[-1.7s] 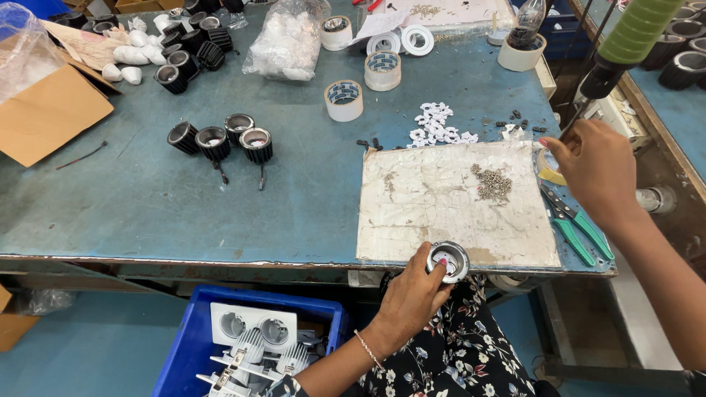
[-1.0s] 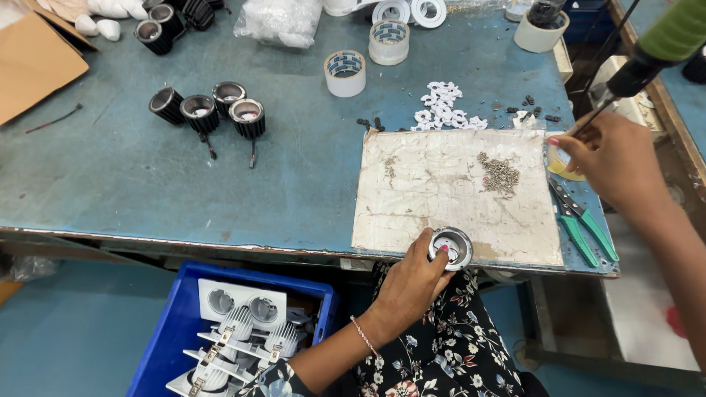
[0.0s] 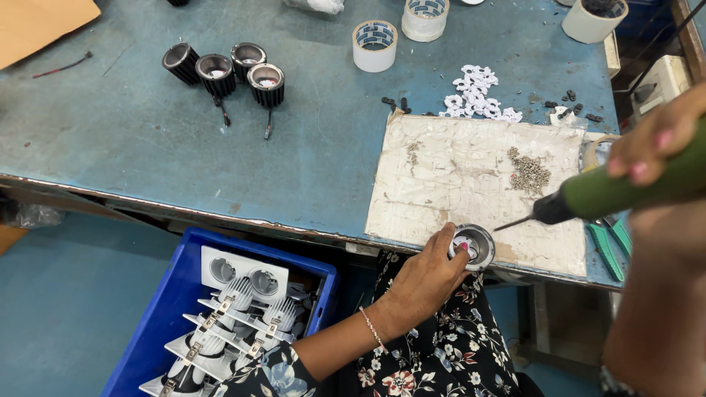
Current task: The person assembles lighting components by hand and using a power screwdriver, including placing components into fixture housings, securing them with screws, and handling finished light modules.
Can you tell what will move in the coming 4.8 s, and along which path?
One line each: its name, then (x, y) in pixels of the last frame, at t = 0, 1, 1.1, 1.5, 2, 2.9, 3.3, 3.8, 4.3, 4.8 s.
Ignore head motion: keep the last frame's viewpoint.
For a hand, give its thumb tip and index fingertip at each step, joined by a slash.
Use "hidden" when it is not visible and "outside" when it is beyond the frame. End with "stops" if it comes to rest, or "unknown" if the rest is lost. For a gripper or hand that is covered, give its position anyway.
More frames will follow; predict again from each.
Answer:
black finned light housing with wire: (471, 247) (473, 247) (473, 246) (470, 246) (482, 212) stops
green power screwdriver: (629, 185) (591, 166) (593, 165) (600, 162) (703, 181) outside outside (692, 226) (691, 229) (686, 235)
left hand: (467, 274)/(461, 254) (465, 272)/(460, 252) (465, 272)/(462, 252) (467, 275)/(462, 250) (482, 244)/(476, 222) (420, 144)/(419, 147) (435, 141)/(434, 140) (413, 195)/(414, 189) (434, 214)/(429, 195) (376, 199)/(376, 188)
right hand: outside/(661, 141) (637, 163)/(586, 143) (612, 168)/(579, 145) (629, 156)/(591, 134) outside outside outside outside outside outside

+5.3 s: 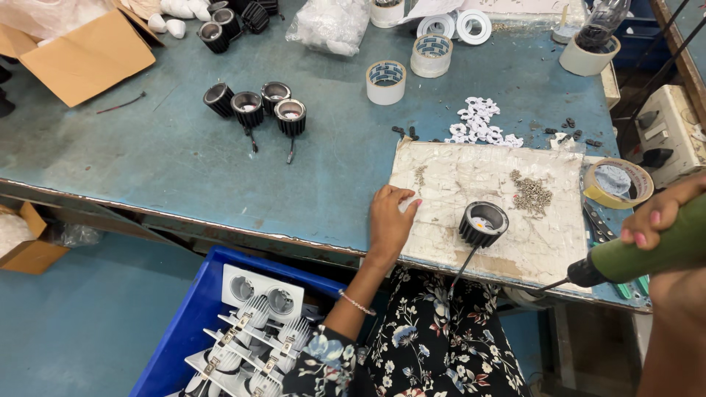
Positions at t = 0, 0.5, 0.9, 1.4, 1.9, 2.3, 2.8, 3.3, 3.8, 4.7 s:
black finned light housing with wire: (483, 224) (483, 224) (483, 224) (483, 224) (483, 224) (483, 224) (483, 224) (483, 224) (483, 224) (468, 259)
green power screwdriver: (656, 248) (666, 242) (678, 246) (679, 249) (675, 250) (670, 251) (670, 252) (670, 253) (691, 255) (705, 259)
small metal screw: hidden (419, 189) (478, 274) (488, 283) (487, 282) (486, 284) (489, 285) (493, 284) (508, 291) (518, 271)
left hand: (419, 202)/(412, 195) (418, 189)/(413, 189) (468, 270)/(456, 241) (478, 284)/(467, 253) (465, 280)/(461, 257) (472, 285)/(465, 262) (480, 289)/(466, 259) (490, 287)/(465, 259) (474, 259)/(460, 183) (488, 287)/(471, 251)
right hand: outside/(670, 242) outside/(688, 214) outside outside/(690, 224) outside/(697, 230) outside/(694, 232) outside/(689, 232) outside/(689, 233) outside outside

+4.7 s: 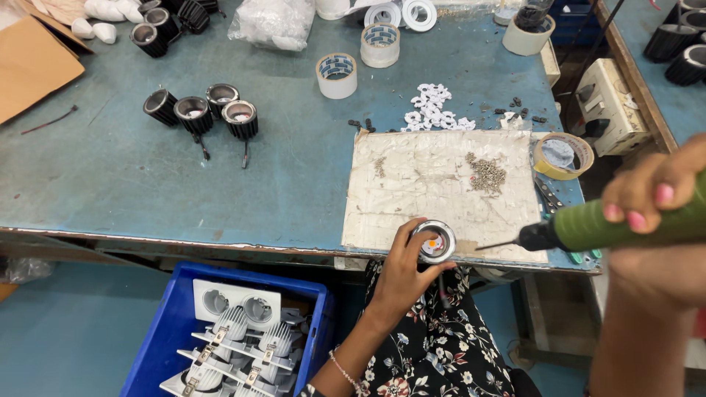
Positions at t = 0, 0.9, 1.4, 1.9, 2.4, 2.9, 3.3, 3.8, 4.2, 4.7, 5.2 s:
green power screwdriver: (640, 218) (543, 174) (521, 166) (502, 153) (498, 158) (506, 151) (512, 144) (517, 148) (504, 142) (502, 144) (490, 148)
small metal screw: (478, 249) (430, 224) hidden hidden hidden hidden hidden hidden hidden hidden hidden
left hand: (454, 268)/(435, 235) (430, 257)/(425, 229) (418, 256)/(423, 232) (419, 259)/(423, 235) (439, 260)/(428, 237) (439, 263)/(430, 238) (440, 264)/(431, 238) (442, 260)/(415, 222) (438, 262)/(421, 216) (438, 263)/(420, 216) (444, 260)/(419, 214)
right hand: outside/(674, 194) (593, 174)/(548, 155) (528, 175)/(510, 151) (475, 179)/(482, 143) (468, 185)/(475, 153) (478, 174)/(481, 138) (490, 166)/(485, 147) (519, 161)/(501, 143) (485, 170)/(479, 143) (484, 171)/(476, 148) (445, 173)/(458, 148)

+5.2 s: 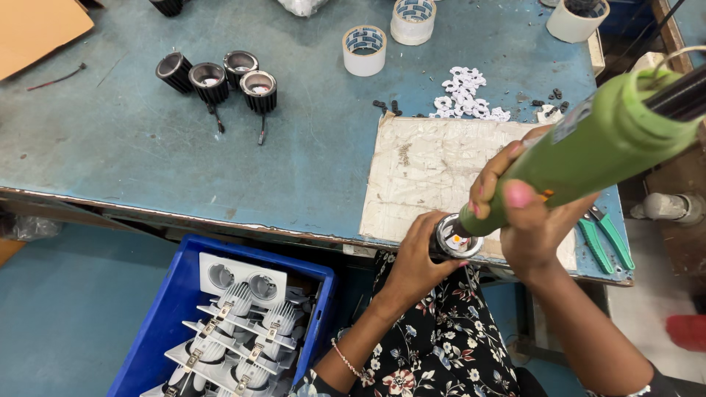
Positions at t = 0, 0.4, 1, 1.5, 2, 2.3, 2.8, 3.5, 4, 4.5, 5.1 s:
green power screwdriver: (568, 157) (534, 151) (562, 146) (606, 142) (604, 157) (604, 162) (599, 155) (611, 155) (606, 169) (586, 168) (584, 165)
right hand: (511, 182)/(522, 151) (462, 168)/(481, 163) (484, 159)/(510, 152) (526, 148)/(552, 142) (529, 176)/(559, 146) (528, 191)/(551, 160) (526, 185)/(549, 161) (547, 181)/(567, 160) (536, 196)/(560, 162) (512, 196)/(536, 172) (512, 191)/(538, 168)

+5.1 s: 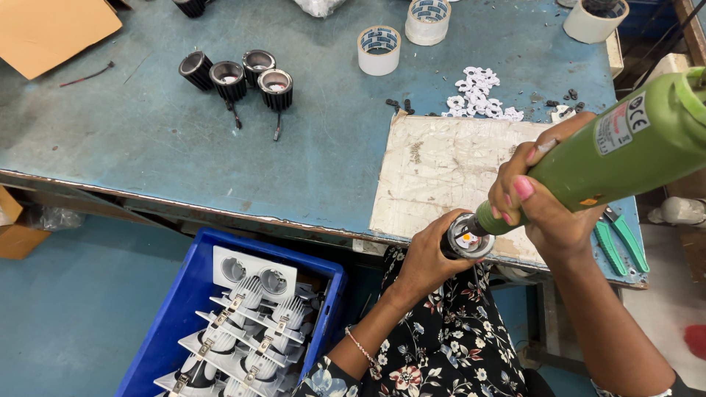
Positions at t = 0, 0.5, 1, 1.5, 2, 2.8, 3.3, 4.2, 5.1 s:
black finned light housing with wire: (468, 238) (468, 237) (466, 237) (468, 236) (500, 264) (487, 274) (475, 273) (486, 273) (495, 233)
green power screwdriver: (592, 158) (600, 160) (559, 170) (666, 140) outside stops
left hand: (485, 261)/(468, 213) (485, 261)/(466, 212) (484, 260)/(465, 213) (484, 260)/(467, 212) (518, 292)/(500, 229) (478, 262)/(484, 238) (494, 272)/(485, 246) (474, 275)/(467, 250) (506, 268)/(478, 203)
right hand: (519, 180)/(545, 158) (519, 180)/(549, 162) (488, 188)/(515, 162) (695, 103)/(682, 97) (527, 269)/(520, 242) (510, 281)/(506, 250) (496, 282)/(493, 252) (500, 273)/(504, 248) (478, 253)/(508, 221)

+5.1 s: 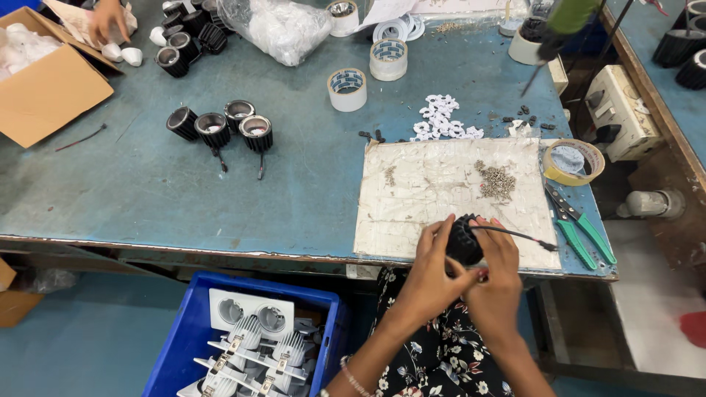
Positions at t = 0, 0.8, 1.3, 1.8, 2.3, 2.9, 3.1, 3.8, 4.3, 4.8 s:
black finned light housing with wire: (466, 241) (454, 233) (453, 230) (455, 230) (456, 230) (452, 231) (449, 231) (457, 233) stops
small black plastic clip: (377, 133) (377, 133) (377, 133) (377, 133) (377, 133) (408, 156) (420, 165) (467, 200) (462, 223) (462, 227)
left hand: (479, 274)/(448, 216) (469, 255)/(440, 197) (466, 248)/(440, 209) (460, 252)/(466, 224) (463, 253)/(465, 226) (459, 252)/(460, 226) (455, 254)/(458, 229) (463, 256)/(462, 239) stops
right hand: (454, 263)/(474, 229) (471, 221)/(470, 210) (470, 249)/(463, 237) (466, 259)/(464, 247) (492, 203)/(486, 194) (376, 136)/(366, 132) (379, 140)/(380, 138) (476, 208)/(475, 197) (471, 240)/(470, 228) (473, 242)/(468, 229)

